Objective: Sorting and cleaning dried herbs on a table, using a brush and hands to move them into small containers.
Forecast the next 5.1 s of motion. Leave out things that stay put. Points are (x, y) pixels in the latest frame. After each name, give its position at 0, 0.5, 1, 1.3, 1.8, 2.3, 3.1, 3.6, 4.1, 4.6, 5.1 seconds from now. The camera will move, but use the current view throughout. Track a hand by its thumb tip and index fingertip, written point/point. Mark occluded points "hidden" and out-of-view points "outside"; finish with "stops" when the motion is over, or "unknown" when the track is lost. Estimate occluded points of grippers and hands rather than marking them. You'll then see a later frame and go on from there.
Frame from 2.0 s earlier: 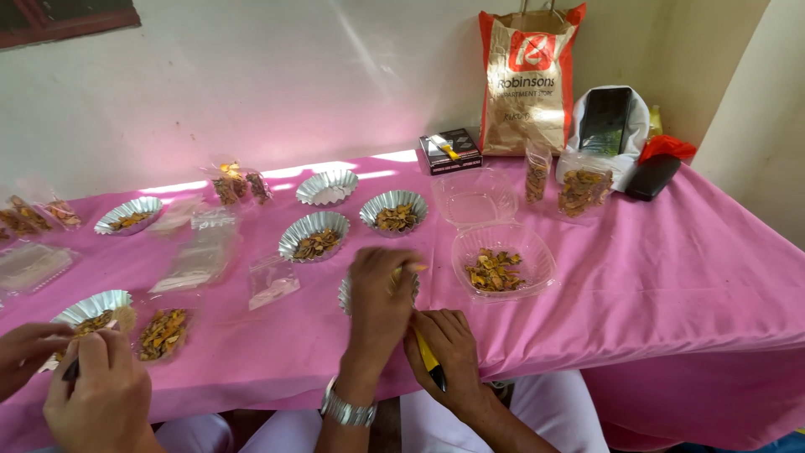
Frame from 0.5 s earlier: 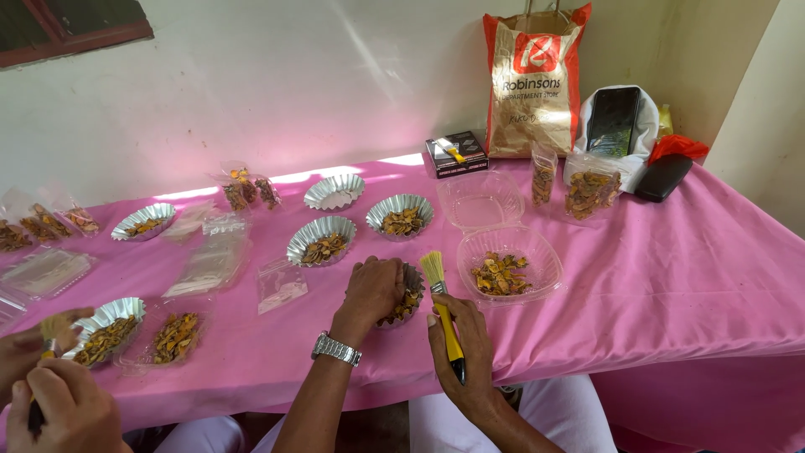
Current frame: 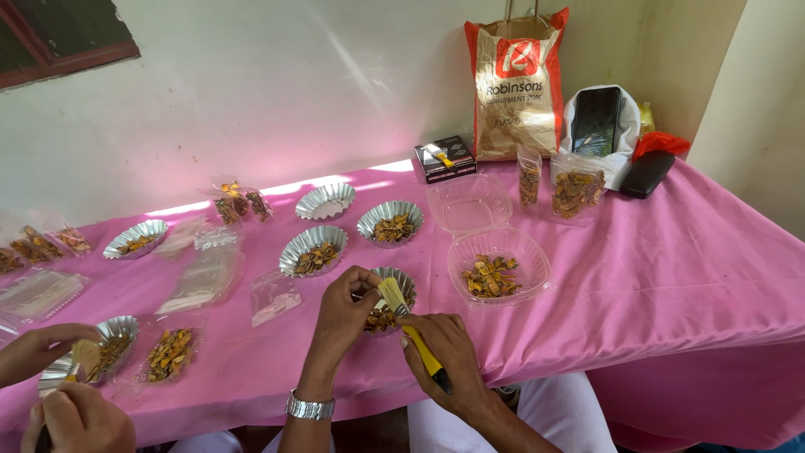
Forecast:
yellow-handled paintbrush: (413, 333) (420, 330) (415, 337) (417, 335) (428, 327) (418, 334) (419, 336) (415, 346) (413, 340) (418, 344) (424, 358)
left hand: (376, 292)/(381, 288) (376, 294)/(377, 287) (373, 296)/(376, 285) (374, 296)/(377, 286) (376, 298)/(378, 286) (376, 288)/(379, 288) (375, 286)/(380, 287) (377, 285)/(380, 286) (375, 289)/(381, 286) (377, 284)/(381, 284) (462, 263)/(474, 270)
right hand: (407, 343)/(399, 322) (413, 334)/(407, 315) (410, 340)/(400, 324) (410, 339)/(403, 322) (420, 331)/(416, 312) (412, 338)/(404, 322) (411, 338)/(406, 324) (408, 346)/(397, 339) (406, 340)/(397, 332) (409, 344)/(400, 336) (410, 348)/(417, 349)

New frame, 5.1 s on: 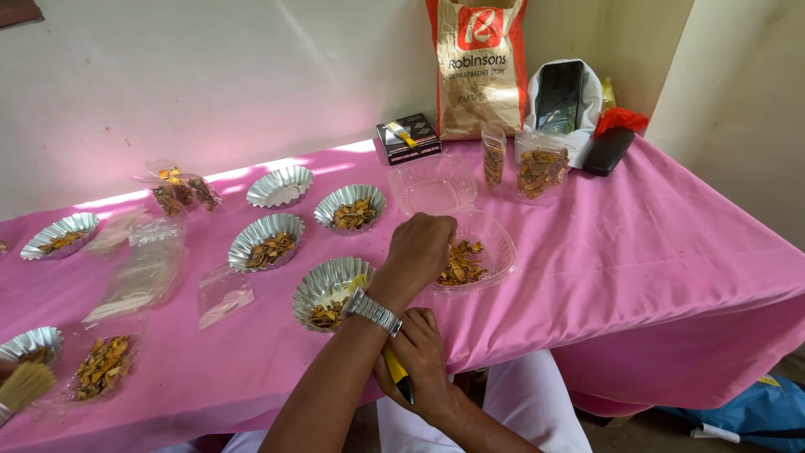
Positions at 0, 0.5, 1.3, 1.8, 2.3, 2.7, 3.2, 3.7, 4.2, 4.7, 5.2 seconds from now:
yellow-handled paintbrush: (390, 354) (394, 345) (398, 315) (397, 316) (398, 321) (394, 321) (405, 321) (403, 323) (402, 323) (400, 324) (390, 332)
left hand: (429, 247)/(442, 254) (397, 224)/(414, 220) (345, 294)/(356, 299) (336, 290)/(342, 292) (335, 292)/(350, 289) (337, 291)/(349, 288) (342, 303)/(355, 302) (344, 307)/(360, 305) (341, 295)/(342, 294) (342, 287)/(339, 288) (338, 279)/(350, 277)
right hand: (375, 344)/(382, 344) (381, 335)/(372, 322) (386, 323)/(384, 299) (387, 325)/(383, 302) (386, 328)/(380, 307) (386, 329)/(378, 309) (396, 327)/(390, 307) (394, 328)/(389, 309) (392, 329)/(386, 308) (390, 331)/(384, 310) (379, 336)/(375, 318)

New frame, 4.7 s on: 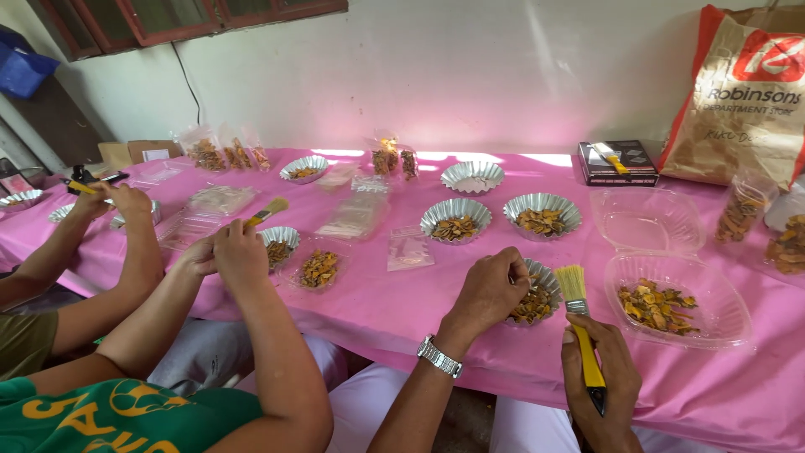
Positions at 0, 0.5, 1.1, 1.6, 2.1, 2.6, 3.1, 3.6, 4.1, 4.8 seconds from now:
yellow-handled paintbrush: (584, 337) (572, 340) (568, 337) (576, 338) (560, 339) (561, 335) (561, 339) (579, 331) (577, 338) (565, 336)
right hand: (570, 339)/(571, 317) (560, 339)/(560, 321) (556, 339)/(554, 319) (569, 342)/(578, 314) (552, 341)/(554, 319) (554, 340)/(554, 317) (552, 342)/(554, 321) (568, 334)/(574, 311) (565, 342)/(575, 320) (558, 339)/(558, 315)

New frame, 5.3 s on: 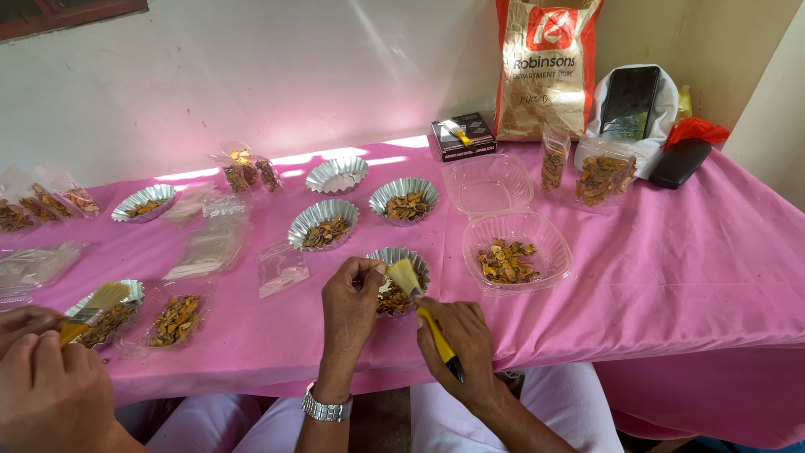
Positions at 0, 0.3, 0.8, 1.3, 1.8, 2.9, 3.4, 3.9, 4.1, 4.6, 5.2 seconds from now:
yellow-handled paintbrush: (428, 318) (424, 325) (421, 325) (429, 318) (432, 324) (456, 308) (452, 310) (434, 317) (431, 318) (439, 316) (440, 318)
small dried herb slice: (381, 268) (382, 268) (381, 269) (381, 271) (453, 240) hidden hidden hidden hidden hidden hidden
small dried herb slice: hidden hidden hidden hidden hidden hidden (399, 272) (392, 263) stops
left hand: (381, 266)/(386, 268) (380, 268)/(386, 269) (379, 269)/(385, 270) (380, 270)/(384, 272) (448, 240)/(459, 243) (387, 274)/(392, 283) (393, 270)/(397, 275) (389, 258)/(390, 263) (389, 264)/(391, 270) (380, 263)/(384, 255) (388, 257)/(384, 272)
right hand: (421, 322)/(417, 302) (419, 330)/(414, 310) (417, 332)/(410, 311) (422, 324)/(418, 301) (424, 321)/(421, 304) (446, 313)/(450, 288) (442, 315)/(446, 289) (428, 323)/(422, 299) (423, 326)/(421, 301) (432, 322)/(430, 298) (435, 323)/(435, 300)

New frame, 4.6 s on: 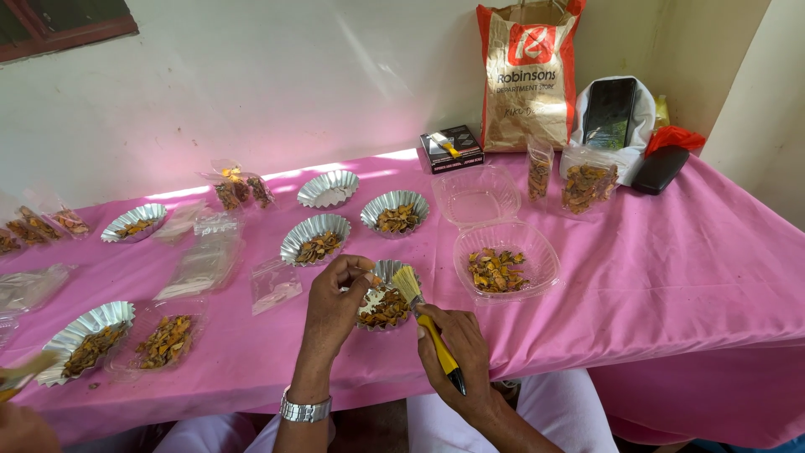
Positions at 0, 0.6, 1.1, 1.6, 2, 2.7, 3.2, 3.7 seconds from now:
yellow-handled paintbrush: (429, 327) (430, 329) (424, 335) (415, 336) (415, 338) (420, 333) (417, 336) (426, 338)
small dried herb slice: (371, 277) (376, 274) (380, 274) (379, 274) (378, 274) (378, 272) (380, 271) (459, 241)
left hand: (371, 276)/(375, 268) (378, 270)/(375, 285) (380, 271)/(376, 288) (380, 270)/(372, 292) (380, 270)/(372, 290) (380, 269)/(371, 291) (381, 267)/(374, 290) (458, 238)/(458, 247)
right hand: (423, 333)/(420, 309) (426, 334)/(424, 312) (420, 337)/(415, 317) (412, 342)/(403, 324) (412, 342)/(403, 326) (416, 337)/(410, 317) (412, 341)/(406, 323) (417, 336)/(412, 316)

